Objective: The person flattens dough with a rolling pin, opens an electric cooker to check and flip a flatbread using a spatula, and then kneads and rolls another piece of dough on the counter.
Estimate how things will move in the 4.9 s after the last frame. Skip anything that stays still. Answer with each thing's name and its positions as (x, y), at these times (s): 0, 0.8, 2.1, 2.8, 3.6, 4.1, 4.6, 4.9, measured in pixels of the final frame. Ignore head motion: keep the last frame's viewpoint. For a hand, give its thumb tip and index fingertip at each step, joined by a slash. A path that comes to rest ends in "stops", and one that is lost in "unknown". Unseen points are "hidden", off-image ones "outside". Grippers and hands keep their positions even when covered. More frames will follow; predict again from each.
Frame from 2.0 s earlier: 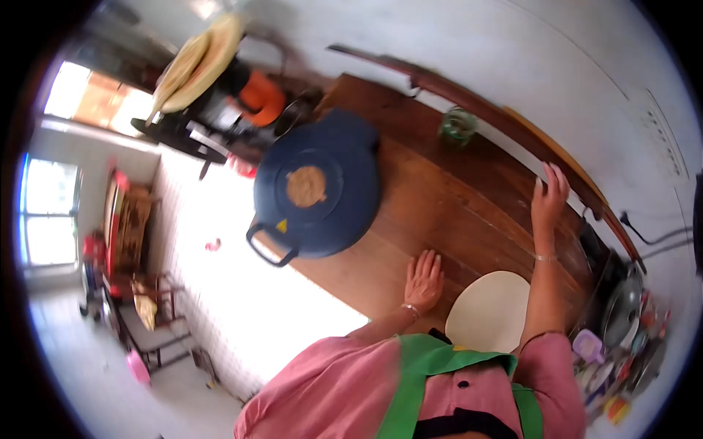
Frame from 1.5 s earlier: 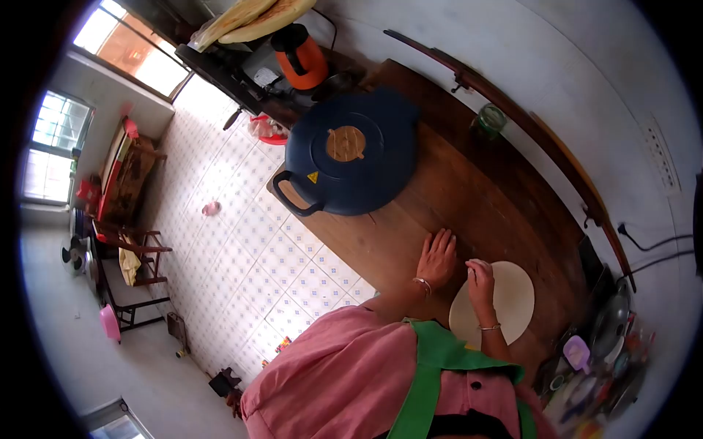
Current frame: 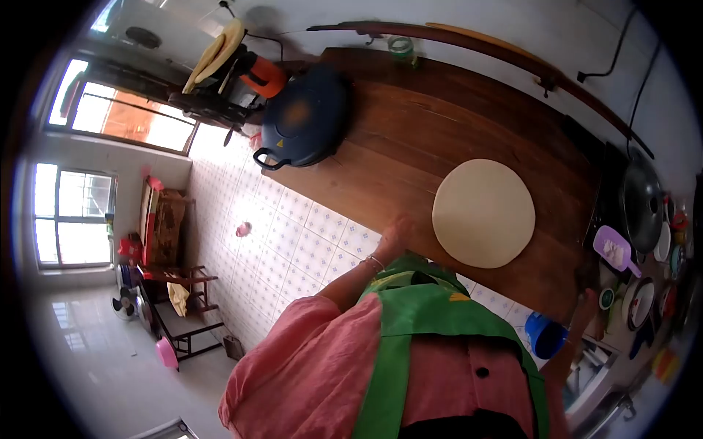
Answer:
metal spatula: hidden (383, 169) hidden (370, 161) (370, 161) (370, 161) (379, 171) (382, 163)
dark blue electric cooker lid: (302, 117) (302, 117) (280, 106) (295, 42) (336, 21) (320, 31) stops
left hand: (413, 228)/(415, 221) (337, 200)/(343, 194) (332, 191)/(336, 186) (331, 187)/(337, 185) (336, 187)/(342, 183) (340, 191)/(345, 187) (334, 206)/(339, 199) (316, 192)/(321, 181)
right hand: (584, 295)/(589, 288) (389, 165)/(393, 160) (231, 139)/(228, 128) (253, 2)/outside outside (378, 84)/(378, 85) (379, 172)/(390, 167) (384, 170)/(391, 164)

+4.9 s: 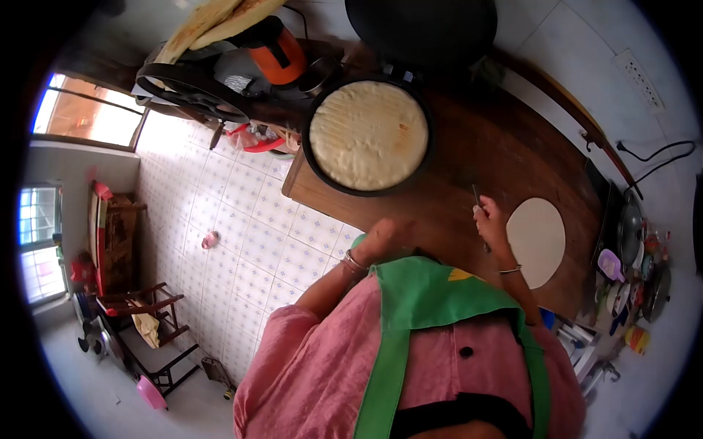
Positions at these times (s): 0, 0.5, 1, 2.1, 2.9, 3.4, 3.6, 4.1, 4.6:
metal spatula: (479, 205) (445, 168) (417, 148) (410, 146) (424, 163) (434, 166) (437, 167) (441, 171) (447, 170)
left hand: (411, 237)/(417, 224) (378, 191)/(383, 183) (367, 171)/(371, 164) (392, 155)/(396, 147) (412, 170)/(424, 148) (415, 161)/(429, 147) (414, 146)/(426, 148) (423, 145)/(428, 148) (392, 107)/(411, 85)
right hand: (474, 211)/(476, 202) (462, 187)/(460, 175) (445, 152)/(441, 154) (429, 160)/(429, 164) (445, 179)/(442, 174) (453, 185)/(450, 177) (455, 186)/(450, 178) (456, 189)/(452, 182) (463, 190)/(457, 183)

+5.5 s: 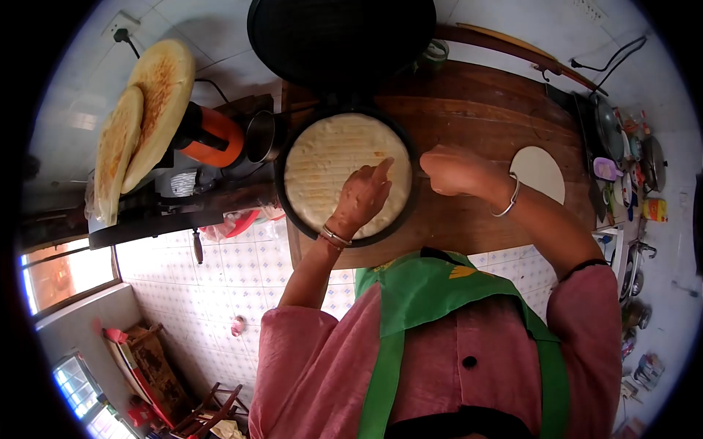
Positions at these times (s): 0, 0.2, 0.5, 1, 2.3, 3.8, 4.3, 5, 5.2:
metal spatula: (420, 176) (423, 176) (439, 185) (432, 187) (434, 149) (354, 220) (371, 139) (354, 220) (362, 222)
large round flatbread: (347, 175) (347, 175) (347, 175) (350, 173) (359, 156) (347, 175) stops
left hand: (385, 183)/(390, 159) (381, 181)/(387, 161) (399, 167)/(417, 160) (406, 151)/(423, 147) (397, 143)/(389, 126) (310, 233)/(308, 227) (317, 219)/(315, 214) (288, 225)/(287, 221) (290, 226)/(291, 221)
right hand: (444, 176)/(445, 177) (446, 180)/(442, 183) (463, 192)/(453, 185) (456, 197)/(447, 190) (441, 159)/(428, 145) (383, 223)/(371, 216) (400, 151)/(391, 145) (388, 220)/(380, 215) (395, 218)/(387, 213)

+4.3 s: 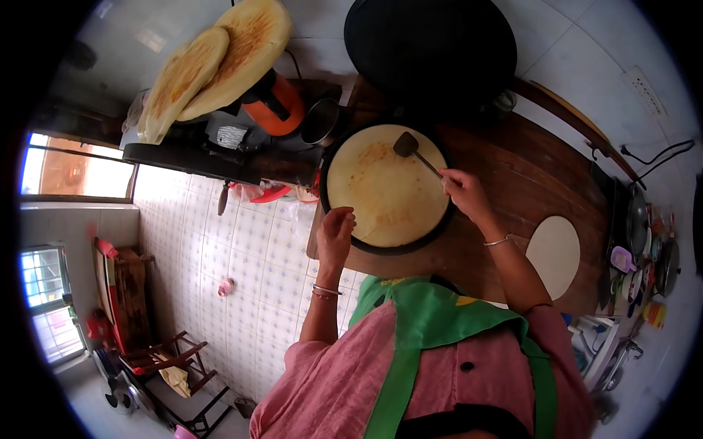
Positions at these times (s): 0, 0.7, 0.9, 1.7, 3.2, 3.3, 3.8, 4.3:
metal spatula: (423, 160) (383, 227) (390, 232) (482, 197) hidden (472, 196) stops
dark blue electric cooker lid: (431, 49) (431, 49) (431, 49) (431, 49) (391, 166) (389, 178) (395, 183) (395, 183)
left hand: (349, 214)/(349, 209) (321, 210)/(321, 206) (323, 211)/(325, 207) (340, 203)/(341, 199) (266, 218)/(269, 209) (267, 230)/(270, 222) (394, 250)/(399, 245) (504, 272)/(504, 266)
right hand: (444, 180)/(437, 172) (413, 238)/(406, 231) (420, 239)/(413, 232) (488, 207)/(487, 199) (349, 253)/(331, 219) (346, 268)/(334, 246) (405, 261)/(398, 250) (558, 259)/(557, 252)

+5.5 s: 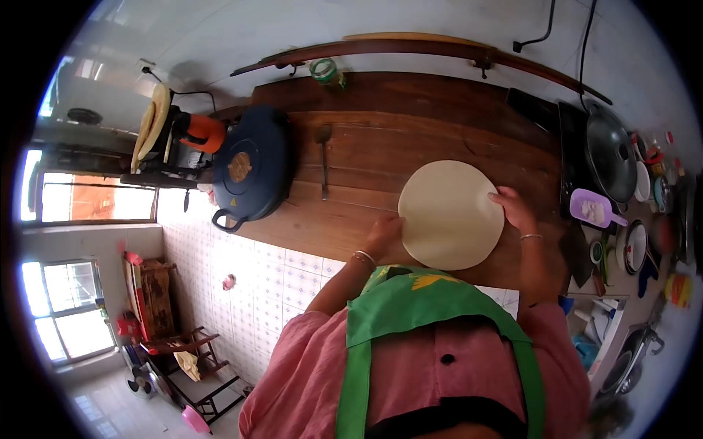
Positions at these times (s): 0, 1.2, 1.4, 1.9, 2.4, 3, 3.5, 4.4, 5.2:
piece of raw dough: (450, 215) (430, 203) (423, 195) (407, 200) (403, 200) (416, 193) (414, 160) (416, 198) (411, 178)
left hand: (402, 222)/(405, 224) (389, 197)/(394, 195) (376, 181)/(380, 183) (378, 196)/(386, 197) (393, 190)/(382, 184) (399, 190)/(393, 165) (417, 180)/(421, 157) (399, 183)/(399, 163) (405, 167)/(405, 142)
right hand: (491, 191)/(488, 192) (475, 211)/(470, 206) (475, 184)/(469, 181) (427, 210)/(424, 202) (382, 154)/(383, 145) (394, 180)/(402, 184) (410, 149)/(407, 147) (407, 156)/(406, 148) (410, 134)/(412, 139)

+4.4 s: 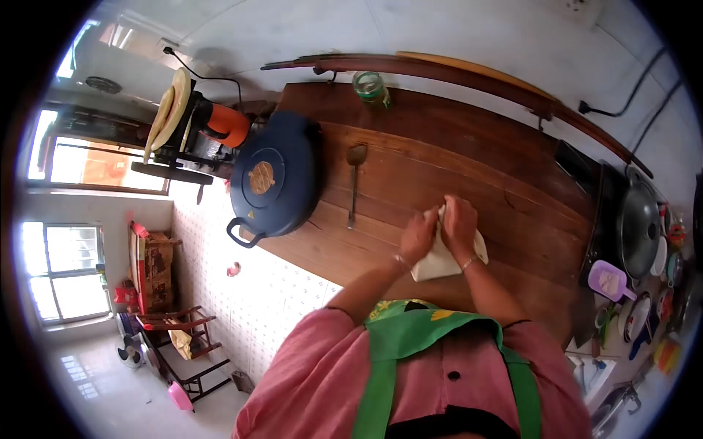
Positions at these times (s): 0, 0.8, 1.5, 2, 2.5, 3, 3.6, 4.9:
piece of raw dough: (446, 248) (445, 226) (463, 201) (468, 206) (478, 191) (481, 165) (467, 155) (452, 227)
left hand: (431, 227)/(434, 205) (440, 211)/(446, 185) (460, 183)/(472, 157) (462, 216)/(464, 185) (477, 200)/(482, 169) (469, 166)/(475, 140) (459, 148)/(463, 123) (455, 218)/(460, 181)
right hand: (447, 205)/(446, 195) (454, 181)/(454, 185) (477, 158)/(476, 159) (467, 183)/(470, 189) (489, 180)/(485, 186) (483, 140)/(485, 145) (467, 124)/(471, 130) (461, 188)/(454, 198)

